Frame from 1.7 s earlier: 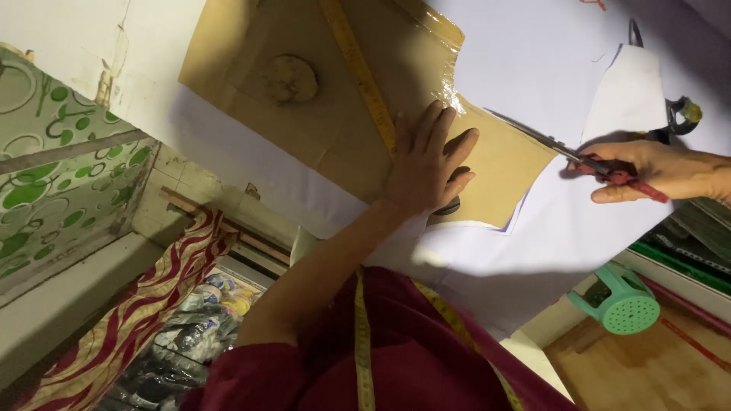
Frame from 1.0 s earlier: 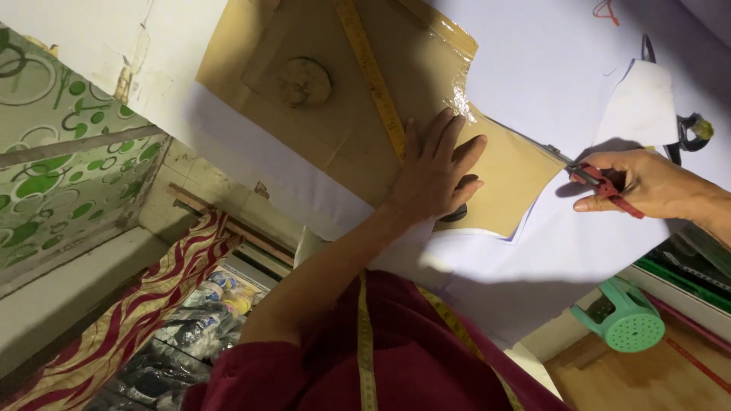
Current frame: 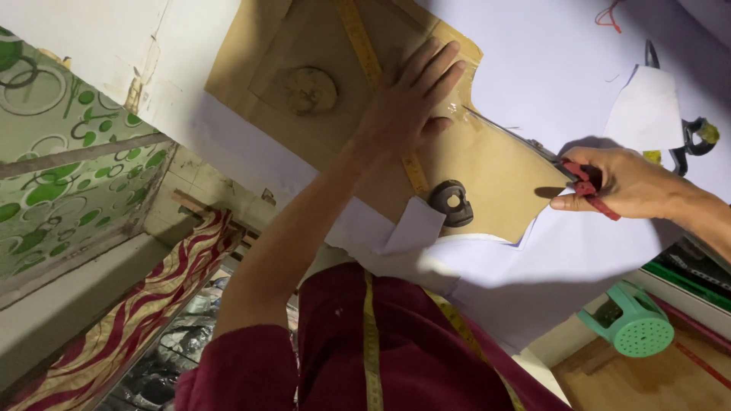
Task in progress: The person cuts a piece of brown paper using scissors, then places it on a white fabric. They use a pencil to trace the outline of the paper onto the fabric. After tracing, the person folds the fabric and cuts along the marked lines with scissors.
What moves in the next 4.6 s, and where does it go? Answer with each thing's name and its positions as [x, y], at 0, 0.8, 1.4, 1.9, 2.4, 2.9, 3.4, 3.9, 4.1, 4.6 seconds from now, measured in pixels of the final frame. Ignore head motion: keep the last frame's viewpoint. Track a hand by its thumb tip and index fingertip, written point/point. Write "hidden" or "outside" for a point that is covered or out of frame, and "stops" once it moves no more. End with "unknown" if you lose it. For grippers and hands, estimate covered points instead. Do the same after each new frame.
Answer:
red-handled scissors: [553, 160] [529, 155] [517, 157] [503, 159] [490, 169] [476, 164] [461, 151] [454, 148] [452, 146] [451, 142]
left hand: [443, 125]/[461, 65] [454, 123]/[459, 63] [449, 101]/[475, 50] [450, 105]/[482, 48] [451, 100]/[480, 45] [445, 96]/[478, 43] [446, 95]/[475, 46] [448, 96]/[477, 47] [449, 96]/[477, 48] [443, 94]/[474, 50]
right hand: [554, 206]/[566, 152] [529, 204]/[567, 191] [503, 204]/[540, 198] [487, 207]/[517, 202] [468, 210]/[492, 214] [438, 203]/[460, 203] [415, 177]/[434, 187] [409, 163]/[431, 175] [409, 166]/[429, 174] [404, 159]/[434, 170]

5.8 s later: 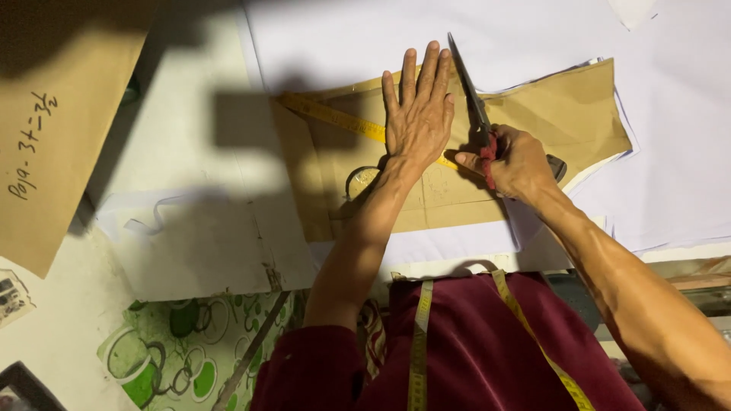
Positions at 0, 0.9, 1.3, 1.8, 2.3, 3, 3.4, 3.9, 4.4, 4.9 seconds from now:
red-handled scissors: [481, 120] [476, 114] [478, 115] [529, 63] [540, 17] [544, 17] [537, 16] [536, 21] [510, 29] [500, 31]
left hand: [447, 98]/[446, 53] [446, 97]/[445, 52] [448, 98]/[445, 51] [445, 110]/[448, 59] [464, 105]/[450, 57] [454, 100]/[446, 56] [457, 101]/[446, 57] [454, 105]/[447, 59] [443, 103]/[444, 59] [448, 105]/[438, 70]
right hand: [457, 157]/[479, 152] [454, 152]/[474, 148] [457, 152]/[472, 155] [562, 95]/[542, 89] [587, 40]/[568, 23] [594, 52]/[596, 13] [591, 26]/[564, 30] [590, 44]/[579, 33] [566, 53]/[529, 48] [561, 51]/[529, 45]

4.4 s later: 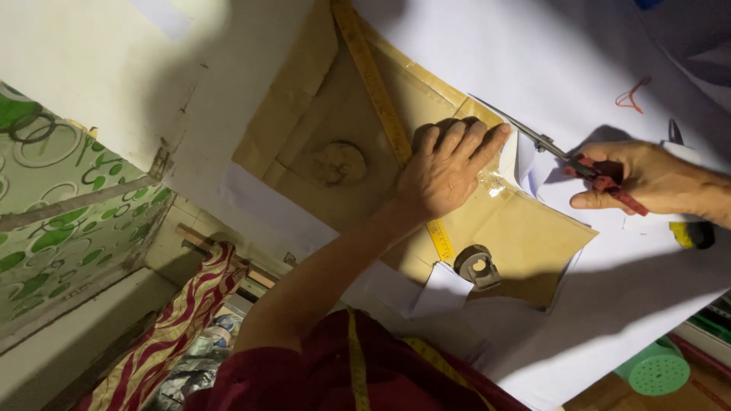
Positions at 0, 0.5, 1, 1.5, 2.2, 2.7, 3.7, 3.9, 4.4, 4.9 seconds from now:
red-handled scissors: [557, 152] [551, 146] [543, 140] [529, 132] [518, 123] [515, 123] [476, 96] [476, 99] [469, 92] [463, 90]
left hand: [467, 158]/[506, 127] [467, 164]/[492, 129] [463, 164]/[474, 136] [466, 167]/[473, 139] [453, 153]/[435, 99] [454, 154]/[432, 99] [454, 155]/[428, 98] stops
right hand: [575, 209]/[553, 178] [576, 205]/[557, 176] [560, 191]/[544, 167] [546, 187]/[526, 161] [539, 173]/[557, 162] [531, 176]/[521, 157] [495, 156]/[481, 132] [491, 155]/[492, 142] [487, 150]/[501, 137] [475, 147]/[466, 126]

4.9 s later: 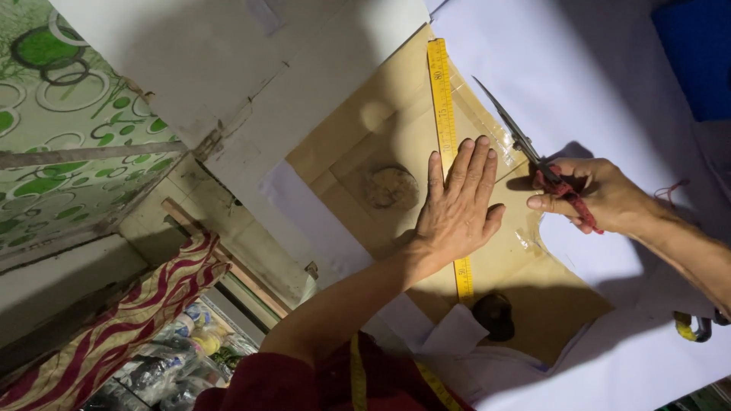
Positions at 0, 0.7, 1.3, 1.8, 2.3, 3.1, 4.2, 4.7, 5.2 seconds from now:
red-handled scissors: [530, 152] [517, 141] [504, 128] [498, 119] [494, 110] [476, 92] [547, 63] [587, 79] [615, 248]
large white fabric sheet: [628, 148] [628, 148] [628, 148] [628, 148] [628, 148] [628, 148] [628, 213] [623, 214] [644, 215]
left hand: [504, 207]/[494, 150] [503, 207]/[494, 151] [504, 206]/[491, 152] [503, 208]/[493, 158] [504, 215]/[493, 164] [493, 218]/[491, 171] [492, 222]/[490, 174] [492, 225]/[491, 182] [494, 225]/[492, 192]
right hand: [531, 206]/[522, 184] [518, 194]/[508, 173] [509, 183]/[506, 164] [506, 173]/[503, 157] [496, 162]/[508, 150] [484, 152]/[498, 146] [531, 97]/[547, 81] [564, 114]/[607, 115] [580, 262]/[619, 257]

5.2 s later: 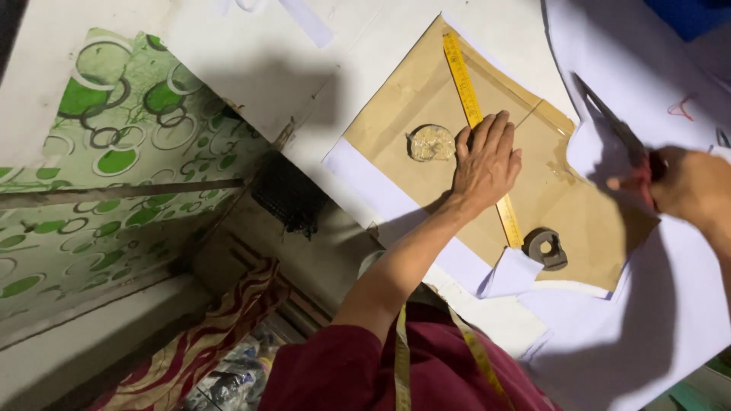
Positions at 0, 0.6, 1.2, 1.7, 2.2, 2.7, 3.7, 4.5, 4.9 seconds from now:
red-handled scissors: [634, 148] [652, 217] [668, 231] [668, 231] [668, 231] [668, 231] [692, 209] outside outside
yellow ruler: [473, 116] [473, 116] [473, 116] [473, 116] [473, 116] [473, 116] [473, 116] [473, 116] [465, 135]
large white fabric sheet: [662, 108] [662, 108] [662, 108] [662, 108] [662, 108] [662, 108] [645, 205] [607, 271] [572, 329]
small folded white fabric scrap: [512, 273] [512, 273] [512, 273] [516, 273] [511, 263] [530, 332] hidden hidden hidden
left hand: [519, 152]/[512, 126] [455, 256]/[455, 231] [367, 203]/[366, 182] [347, 123]/[354, 110] [417, 118]/[433, 102] [441, 112]/[459, 101] [563, 95]/[587, 107] [620, 85]/[667, 70] [507, 166]/[524, 159]
right hand: [612, 184]/[652, 176] [634, 259]/[655, 232] [562, 262]/[576, 256] [522, 271]/[542, 275] [496, 263]/[528, 278] [534, 328]/[561, 338] [652, 226]/[650, 223] unknown

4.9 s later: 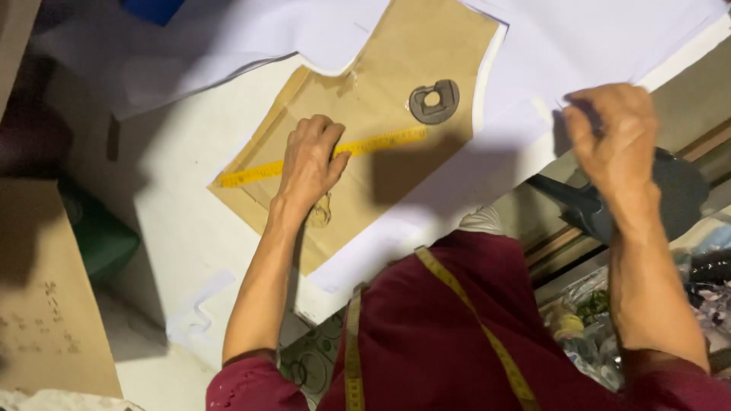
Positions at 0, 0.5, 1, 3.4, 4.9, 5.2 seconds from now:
yellow ruler: [324, 158] [283, 155] [199, 197] hidden [226, 211] [226, 211]
orange pencil: hidden hidden hidden hidden [599, 132] [605, 151]
left hand: [344, 149]/[337, 133] [289, 154]/[295, 151] [215, 192]/[205, 180] [504, 161]/[504, 152] [496, 153]/[496, 156] [499, 153]/[498, 156]
right hand: [569, 100]/[571, 101] [537, 106]/[519, 83] [493, 131]/[487, 112] unknown

